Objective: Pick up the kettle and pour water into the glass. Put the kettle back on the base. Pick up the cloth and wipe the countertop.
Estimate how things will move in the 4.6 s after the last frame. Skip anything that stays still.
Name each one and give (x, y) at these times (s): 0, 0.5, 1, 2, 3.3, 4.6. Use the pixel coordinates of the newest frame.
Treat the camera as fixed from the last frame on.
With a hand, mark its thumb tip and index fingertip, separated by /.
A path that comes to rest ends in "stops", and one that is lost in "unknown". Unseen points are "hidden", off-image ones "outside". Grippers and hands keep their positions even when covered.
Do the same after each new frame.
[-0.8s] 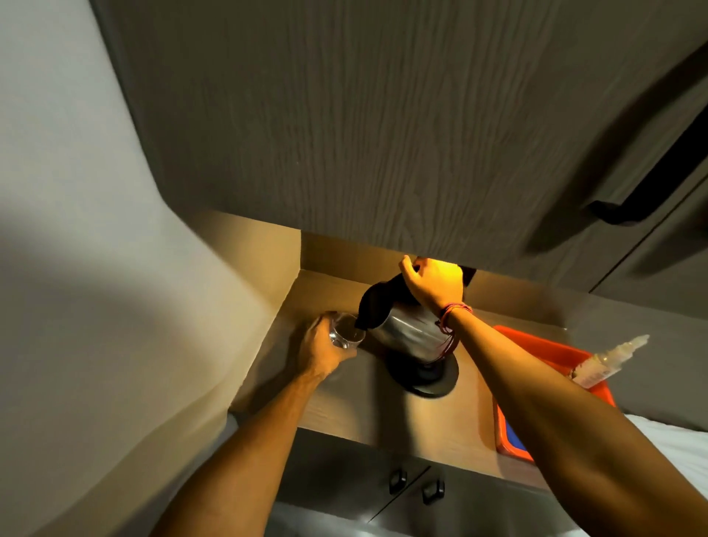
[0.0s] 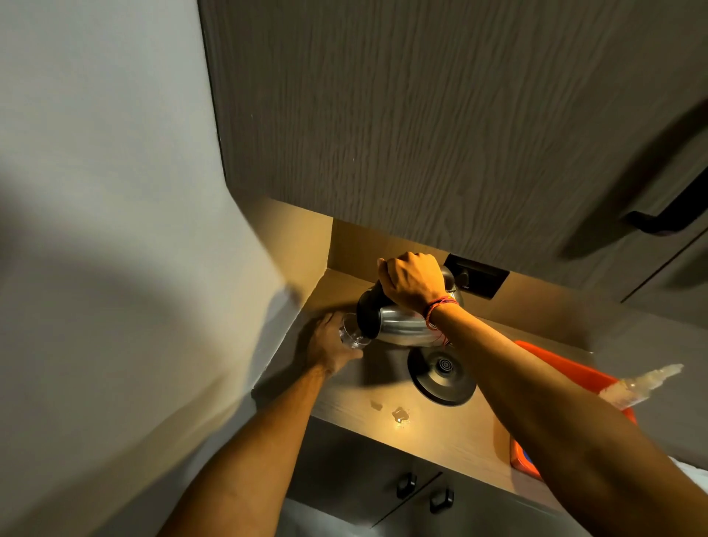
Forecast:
steel electric kettle: (404, 318) (418, 318) (431, 319) (462, 352) stops
clear drinking glass: (353, 331) (354, 329) (371, 316) (396, 332) (417, 352) (396, 331)
folded blue cloth: (531, 447) (531, 447) (531, 447) (531, 447) (519, 421) (394, 411)
left hand: (365, 353)/(351, 318) (366, 353)/(351, 318) (386, 337)/(364, 305) (407, 355)/(386, 316) (500, 411)/(495, 419) (406, 352)/(384, 322)

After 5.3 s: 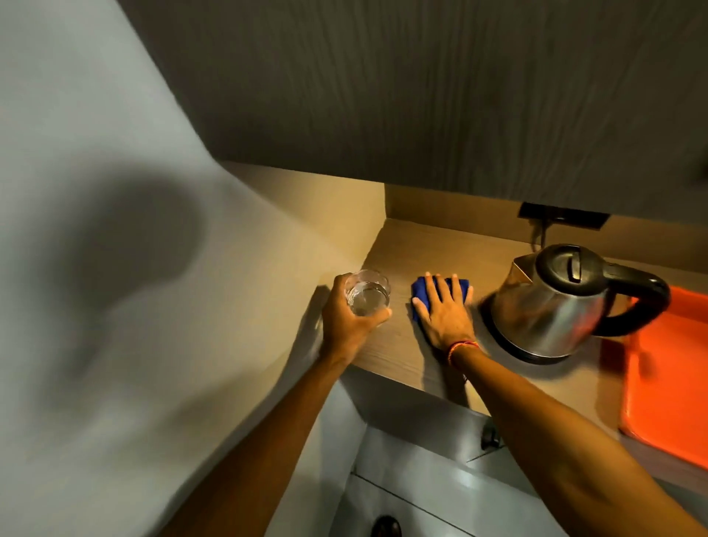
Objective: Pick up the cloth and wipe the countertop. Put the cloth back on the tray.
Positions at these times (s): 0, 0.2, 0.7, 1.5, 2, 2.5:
clear drinking glass: (367, 293) (354, 289) (381, 287) (448, 295) (449, 305) (449, 305)
folded blue cloth: (439, 297) (400, 307) (441, 325) (477, 376) (510, 369) (707, 413)
left hand: (393, 309)/(360, 275) (377, 303)/(342, 273) (406, 301)/(370, 267) (466, 318)/(438, 282) (487, 346)/(488, 367) outside/(667, 375)
right hand: (417, 299)/(430, 275) (375, 321)/(380, 295) (420, 337)/(424, 308) (479, 378)/(514, 368) (510, 374)/(513, 366) outside

